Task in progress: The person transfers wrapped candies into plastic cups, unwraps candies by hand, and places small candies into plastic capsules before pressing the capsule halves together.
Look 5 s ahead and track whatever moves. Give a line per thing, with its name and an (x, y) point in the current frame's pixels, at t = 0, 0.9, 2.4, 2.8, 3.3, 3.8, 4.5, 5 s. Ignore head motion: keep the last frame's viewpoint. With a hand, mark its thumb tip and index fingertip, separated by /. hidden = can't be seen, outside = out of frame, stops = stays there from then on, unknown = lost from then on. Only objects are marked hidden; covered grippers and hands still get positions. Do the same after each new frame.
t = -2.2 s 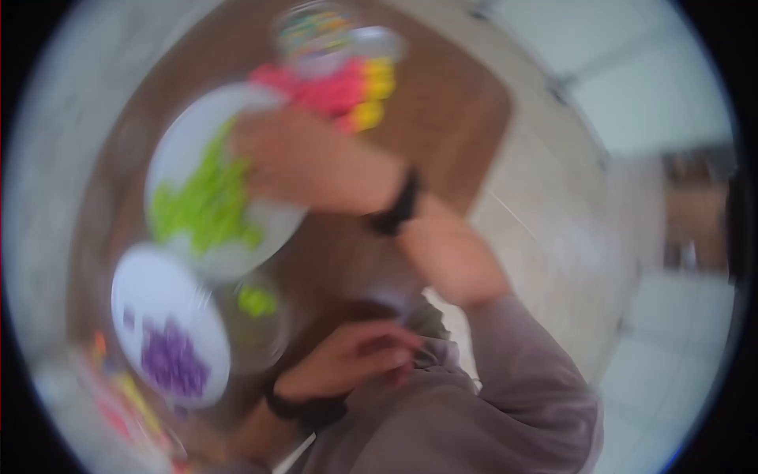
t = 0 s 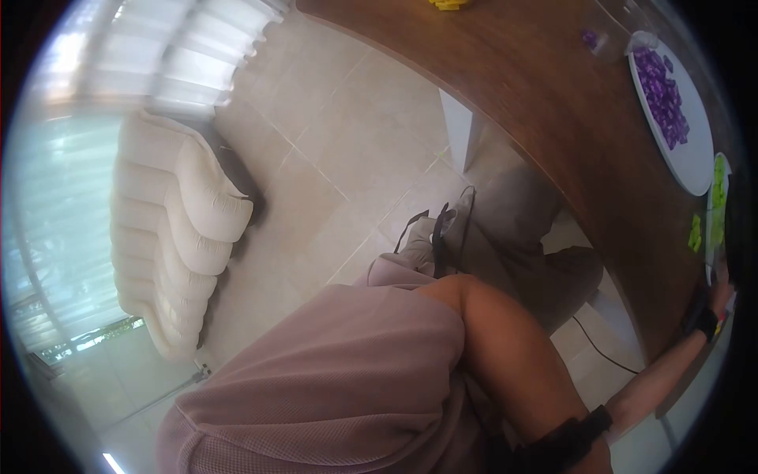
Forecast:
left hand: outside (570, 467)/(571, 466) (667, 231)/(674, 229) (641, 173)/(649, 176) (636, 167)/(646, 169) unknown
right hand: (725, 230)/(725, 220) (722, 252)/(720, 250) (721, 242)/(718, 237) (724, 236)/(718, 231) (723, 239)/(718, 234) (721, 240)/(720, 236) (721, 239)/(720, 236) (721, 248)/(720, 245)

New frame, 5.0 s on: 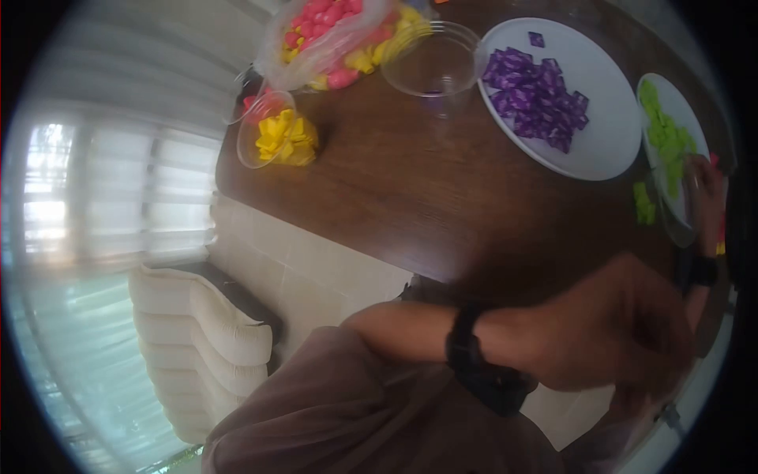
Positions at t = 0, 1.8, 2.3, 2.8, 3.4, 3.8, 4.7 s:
left hand: (665, 373)/(671, 368) (434, 48)/(422, 38) unknown
right hand: (693, 165)/(691, 161) (668, 149)/(667, 143) unknown

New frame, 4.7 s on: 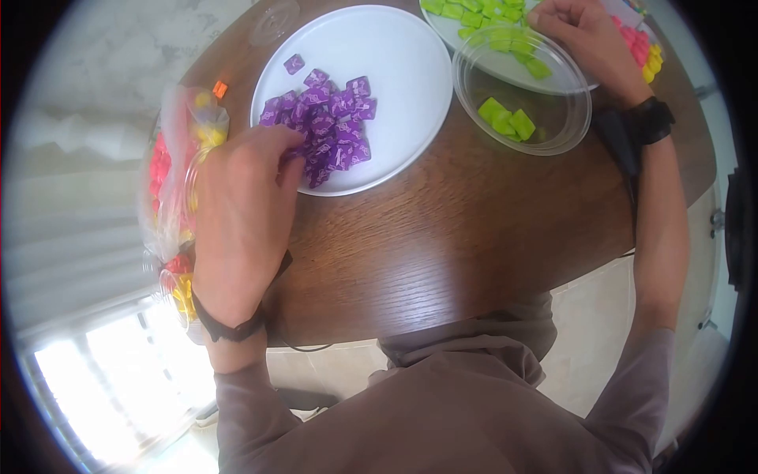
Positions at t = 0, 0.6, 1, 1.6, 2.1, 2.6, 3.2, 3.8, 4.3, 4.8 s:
purple wrapped candy: hidden (206, 152) (199, 133) (158, 146) (161, 134) (137, 133) hidden hidden hidden hidden
left hand: (292, 158)/(294, 142) (196, 159)/(188, 143) (191, 142)/(189, 112) (154, 151)/(152, 143) (158, 141)/(151, 125) (132, 141)/(129, 132) (147, 180)/(145, 161) (317, 178)/(317, 145) (327, 172)/(328, 142) (317, 172)/(318, 136)
right hand: (539, 19)/(544, 32) (539, 21)/(543, 33) (531, 20)/(535, 33) (529, 25)/(534, 33) (533, 25)/(535, 32) (533, 19)/(535, 27) (544, 16)/(543, 24) (539, 13)/(538, 19) (535, 14)/(536, 24) outside/(571, 9)

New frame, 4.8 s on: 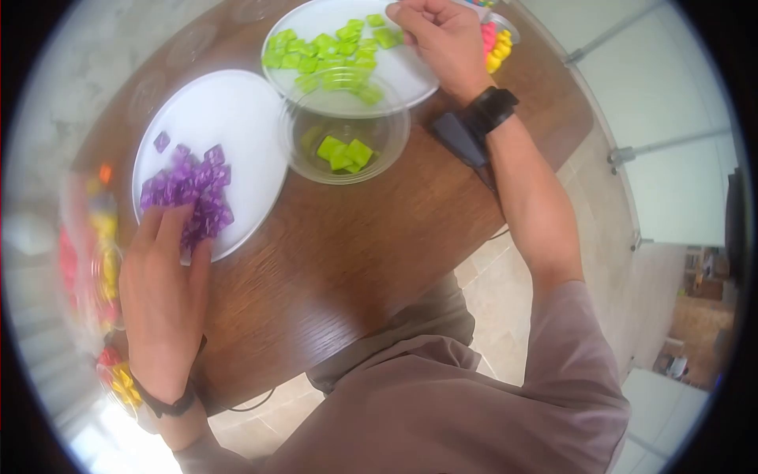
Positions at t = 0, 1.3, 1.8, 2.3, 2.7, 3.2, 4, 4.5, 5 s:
left hand: (194, 244)/(188, 211) (467, 342)/(467, 335) (468, 330)/(468, 325) (446, 308)/(451, 319) (440, 315)/(449, 315) (431, 306)/(435, 302) (243, 457)/(241, 456) (299, 420)/(297, 414) unknown
right hand: (398, 14)/(403, 28) (513, 244)/(505, 244) (488, 231)/(482, 233) (433, 242)/(431, 244) (395, 265)/(398, 260) (406, 254)/(403, 251) (524, 318)/(523, 314) (555, 250)/(551, 239) unknown

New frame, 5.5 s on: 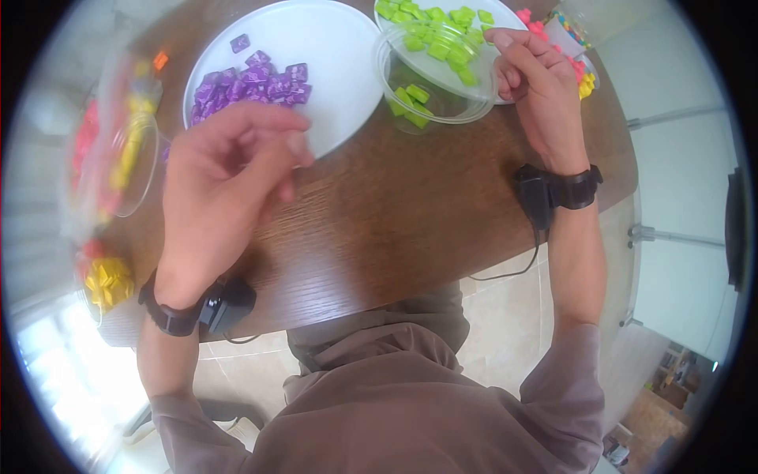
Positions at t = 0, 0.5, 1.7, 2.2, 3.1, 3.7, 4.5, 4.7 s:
left hand: (289, 132)/(297, 117) (363, 50)/(357, 31) (215, 103)/(233, 89) (259, 101)/(278, 76) (99, 74)/(89, 58) (287, 90)/(271, 88) (490, 278)/(481, 282) (489, 278)/(479, 281)
right hand: (499, 41)/(487, 38) (510, 75)/(510, 63) (499, 72)/(498, 62) (596, 89)/(605, 73) (545, 58)/(535, 54) (553, 55)/(541, 53) (581, 51)/(540, 63) (577, 48)/(545, 62)

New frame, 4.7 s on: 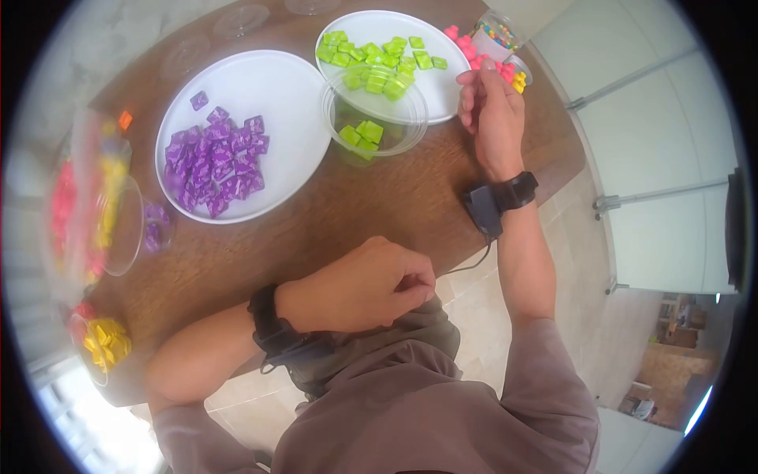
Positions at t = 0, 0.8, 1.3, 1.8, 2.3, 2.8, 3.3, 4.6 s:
right hand: (486, 62)/(457, 84) (469, 75)/(461, 92) (503, 268)/(463, 270) (446, 337)/(444, 335) (446, 327)/(444, 323) (423, 318)/(425, 317) (441, 338)/(441, 338) (495, 257)/(463, 259)

